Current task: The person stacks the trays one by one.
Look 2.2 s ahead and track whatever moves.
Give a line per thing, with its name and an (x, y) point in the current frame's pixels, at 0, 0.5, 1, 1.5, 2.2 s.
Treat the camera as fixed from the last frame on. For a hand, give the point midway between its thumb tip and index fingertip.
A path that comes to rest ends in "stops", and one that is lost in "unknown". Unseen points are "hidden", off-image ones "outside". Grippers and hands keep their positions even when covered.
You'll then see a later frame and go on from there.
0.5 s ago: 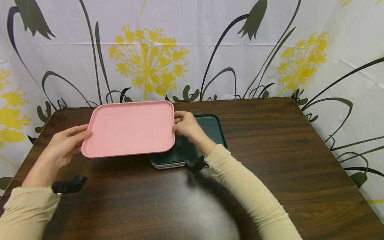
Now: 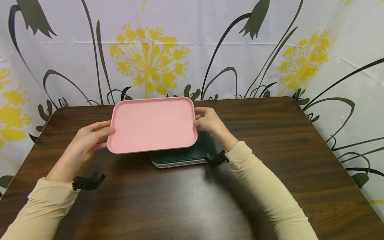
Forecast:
pink rectangular tray: (154, 125) (173, 127) (185, 131) (188, 134) hidden
left hand: (111, 124) (130, 127) (142, 132) (146, 136) unknown
right hand: (185, 117) (202, 119) (212, 123) (214, 125) unknown

